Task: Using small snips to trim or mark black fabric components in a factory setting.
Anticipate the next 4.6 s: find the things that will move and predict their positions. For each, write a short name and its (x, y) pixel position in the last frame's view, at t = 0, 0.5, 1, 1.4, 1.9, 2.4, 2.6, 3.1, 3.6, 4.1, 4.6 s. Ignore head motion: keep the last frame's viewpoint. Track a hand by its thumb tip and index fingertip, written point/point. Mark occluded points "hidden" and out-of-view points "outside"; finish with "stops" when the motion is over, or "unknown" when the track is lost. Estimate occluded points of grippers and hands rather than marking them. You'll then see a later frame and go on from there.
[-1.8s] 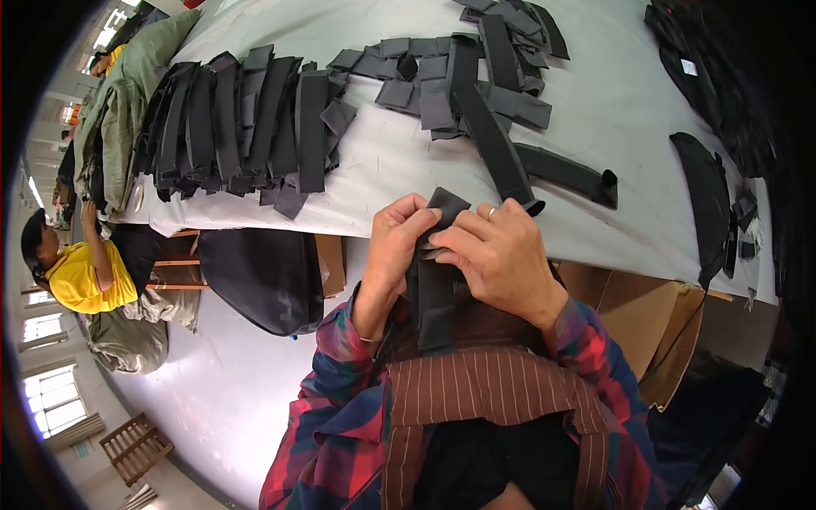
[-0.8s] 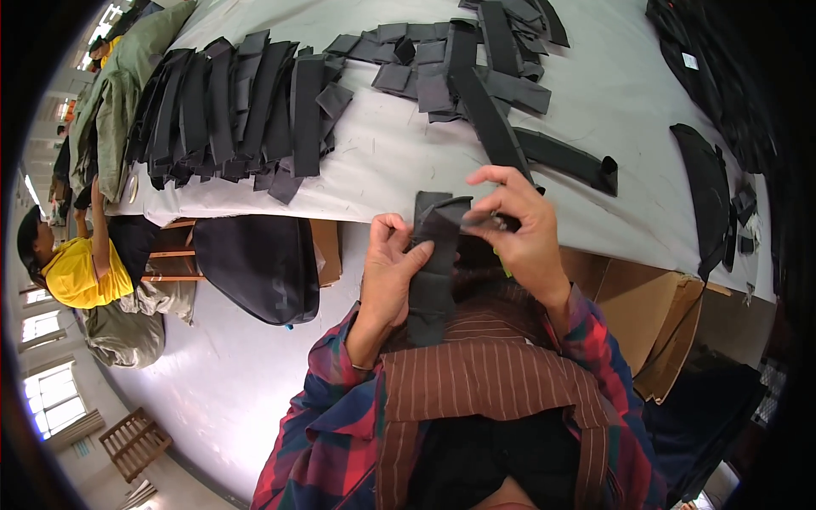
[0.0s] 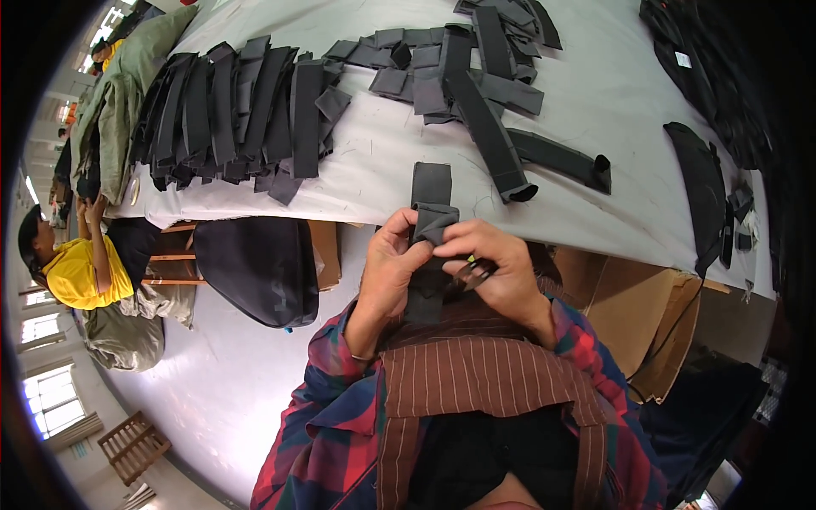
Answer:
black fabric strap piece: (431, 233) (442, 227) (426, 220) (427, 223) (428, 223) (431, 227) (432, 231) (430, 235) (449, 158) (436, 183) (415, 181)
small thread snips with green ribbon: (474, 270) (460, 271) (485, 235) (467, 219) (471, 224) (470, 222) (455, 223) (439, 226) (562, 250) (483, 238) (488, 201)
left hand: (436, 244)/(433, 222) (420, 230)/(442, 209) (429, 222)/(438, 202) (425, 228)/(435, 205) (422, 232)/(434, 210) (428, 236)/(440, 220) (433, 239)/(435, 236) (436, 245)/(426, 242) (421, 209)/(405, 213) (427, 198)/(421, 181) (417, 199)/(421, 182)
right hand: (454, 263)/(443, 247) (463, 259)/(443, 254) (470, 250)/(462, 231) (469, 227)/(471, 212) (471, 230)/(472, 217) (471, 230)/(473, 216) (456, 230)/(458, 212) (449, 227)/(450, 213) (515, 198)/(516, 180) (475, 224)/(462, 203) (469, 212)/(474, 187)

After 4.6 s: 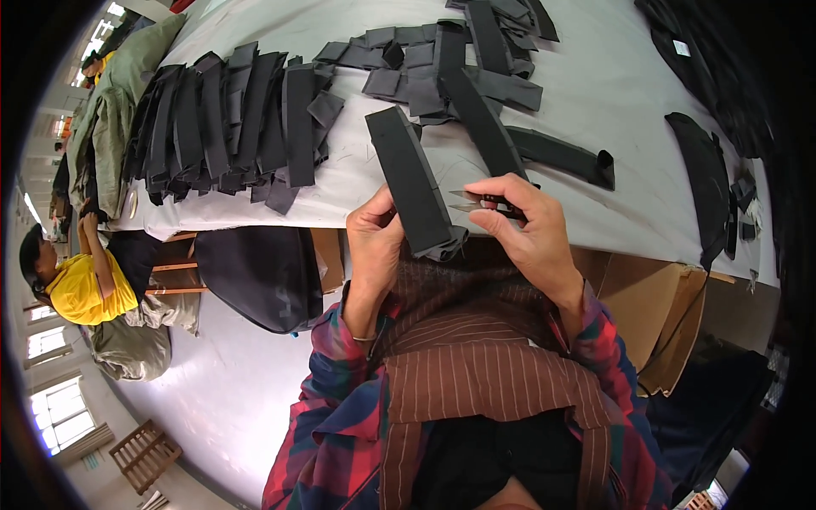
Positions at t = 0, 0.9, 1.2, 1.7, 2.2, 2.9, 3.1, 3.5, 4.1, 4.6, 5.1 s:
black fabric strap piece: (413, 185) (433, 185) (452, 195) (443, 186) (428, 207) (414, 193) (413, 193) (414, 194) (410, 195) (411, 195) (411, 201)
small thread snips with green ribbon: (490, 204) (495, 203) (503, 205) (503, 235) (484, 234) (478, 206) (478, 206) (477, 211) (476, 211) (472, 210) (447, 205)
left hand: (416, 203)/(420, 185) (442, 218)/(446, 195) (461, 228)/(461, 195) (455, 223)/(450, 185) (415, 183)/(420, 180) (425, 206)/(409, 172) (426, 210)/(409, 175) (429, 213)/(410, 177) (424, 213)/(405, 177) (426, 216)/(408, 178) (433, 224)/(415, 185)
right hand: (470, 216)/(474, 190) (468, 206)/(469, 200) (479, 202)/(492, 205) (470, 239)/(491, 240) (489, 231)/(488, 220) (484, 213)/(489, 203) (485, 214)/(490, 206) (483, 218)/(488, 209) (483, 217)/(487, 208) (480, 216)/(482, 208) (459, 214)/(461, 208)

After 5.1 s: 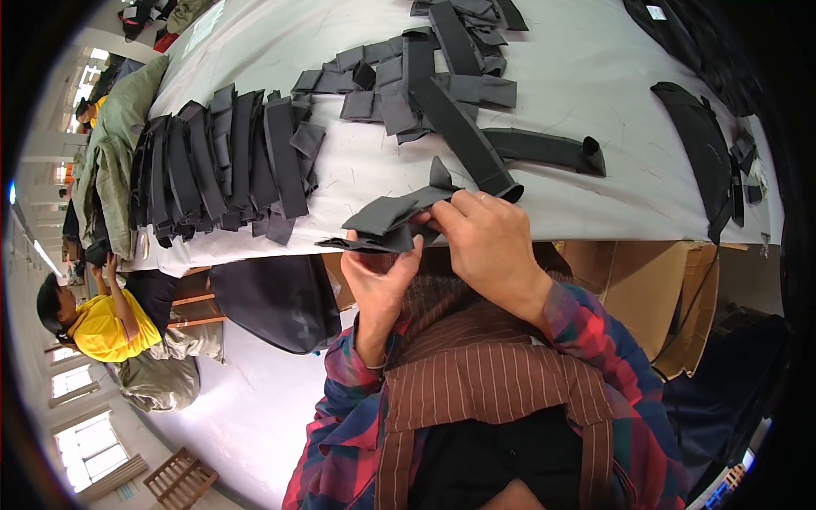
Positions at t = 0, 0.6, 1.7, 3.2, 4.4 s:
black fabric strap piece: (394, 221) (396, 219) (395, 223) (419, 269) (420, 283)
small thread snips with green ribbon: (431, 219) hidden (469, 197) (447, 180) (461, 186)
left hand: (418, 240)/(397, 204) (426, 244)/(398, 210) (387, 214)/(378, 204) (419, 251)/(409, 194) (425, 267)/(426, 209)
right hand: (445, 226)/(445, 220) (447, 222)/(444, 219) (463, 203)/(455, 184) (456, 180)/(448, 169) (469, 181)/(459, 171)

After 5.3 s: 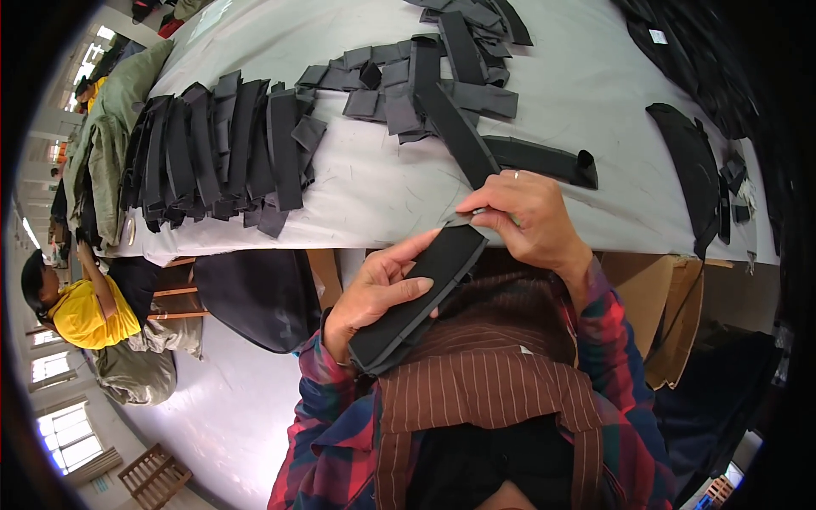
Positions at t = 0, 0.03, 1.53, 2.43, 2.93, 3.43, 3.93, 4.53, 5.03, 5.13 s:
black fabric strap piece: (422, 298) (423, 299) (427, 223) (429, 228) (429, 224) (431, 225) (449, 223) (437, 240) (431, 230) (431, 230)
small thread snips with green ribbon: (468, 218) (470, 218) (448, 267) (451, 217) (450, 219) (449, 213) (485, 154) (487, 158) (480, 216) (477, 217)
left hand: (430, 283)/(439, 231) (430, 284)/(440, 232) (420, 227)/(411, 208) (425, 229)/(406, 207) (427, 231)/(405, 207) (431, 234)/(410, 209) (441, 250)/(432, 204) (437, 236)/(435, 208) (428, 225)/(420, 188) (430, 227)/(421, 188)
right hand: (481, 214)/(473, 203) (481, 214)/(473, 202) (451, 257)/(436, 244) (452, 221)/(454, 211) (444, 221)/(449, 215) (444, 216)/(451, 205) (457, 159)/(468, 159) (469, 167)/(474, 148) (474, 221)/(470, 208) (471, 221)/(469, 207)

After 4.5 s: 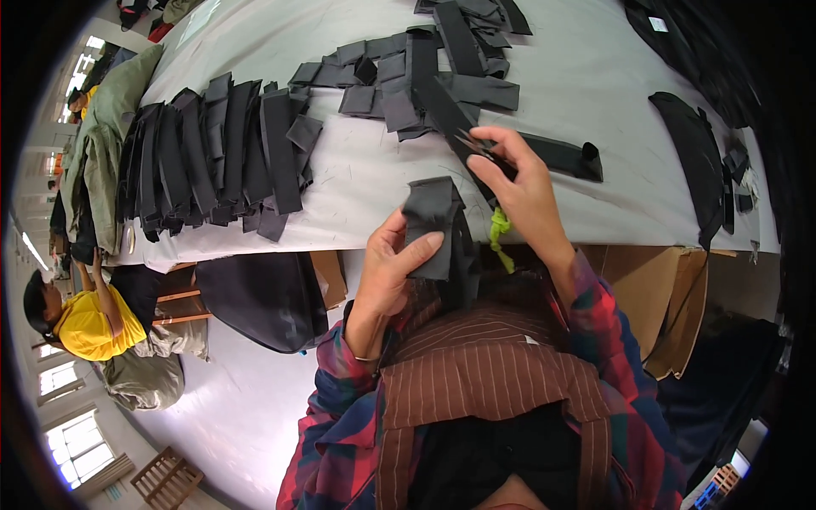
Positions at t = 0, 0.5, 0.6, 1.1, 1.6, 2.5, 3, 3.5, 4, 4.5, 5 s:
black fabric strap piece: (440, 240) (433, 230) (434, 230) (435, 236) (426, 240) (461, 225) (451, 257) (433, 251) (440, 255) (446, 257) (446, 262)
small thread snips with green ribbon: (488, 153) (483, 213) (480, 215) (497, 197) (571, 189) (491, 173) (464, 203) (494, 199) (463, 228) (461, 221) (506, 195)
left hand: (440, 237)/(437, 207) (430, 226)/(420, 186) (432, 228)/(422, 186) (437, 234)/(427, 194) (428, 239)/(418, 198) (445, 230)/(448, 242) (441, 251)/(443, 245) (424, 240)/(433, 239) (431, 243)/(439, 240) (439, 248)/(441, 245) (442, 253)/(439, 244)
right hand: (471, 164)/(475, 143) (477, 219)/(473, 206) (474, 219)/(472, 205) (478, 204)/(482, 188) (532, 184)/(539, 175) (461, 177)/(469, 178) (443, 217)/(447, 222) (472, 207)/(474, 192) (470, 227)/(461, 212) (464, 224)/(465, 214) (482, 199)/(482, 184)

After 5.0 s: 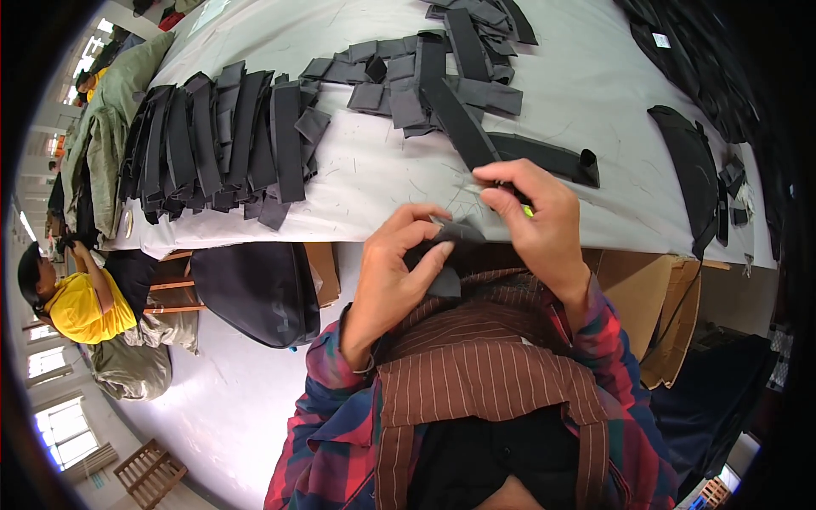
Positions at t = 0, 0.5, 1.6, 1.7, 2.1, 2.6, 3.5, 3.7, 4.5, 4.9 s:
black fabric strap piece: (446, 255) (442, 241) (450, 252) (446, 262) (444, 266) (444, 269) (445, 271) (445, 273) (441, 271) (456, 248)
small thread snips with green ribbon: (507, 191) (485, 213) (485, 210) (479, 204) (462, 207) (458, 216) (463, 215) (459, 217) (467, 209) (502, 218)
left hand: (443, 245)/(440, 237) (430, 229)/(436, 224) (439, 228)/(437, 222) (437, 232)/(433, 225) (439, 236)/(438, 226) (441, 239)/(440, 231) (441, 242)/(440, 230) (442, 243)/(441, 233) (435, 240)/(436, 227) (427, 237)/(427, 207)
right hand: (484, 194)/(485, 179) (455, 222)/(440, 212) (458, 213)/(455, 195) (464, 208)/(460, 186) (477, 212)/(461, 193) (480, 210)/(459, 206) (474, 220)/(465, 200) (473, 222)/(463, 205) (475, 216)/(465, 201) (465, 236)/(453, 209)

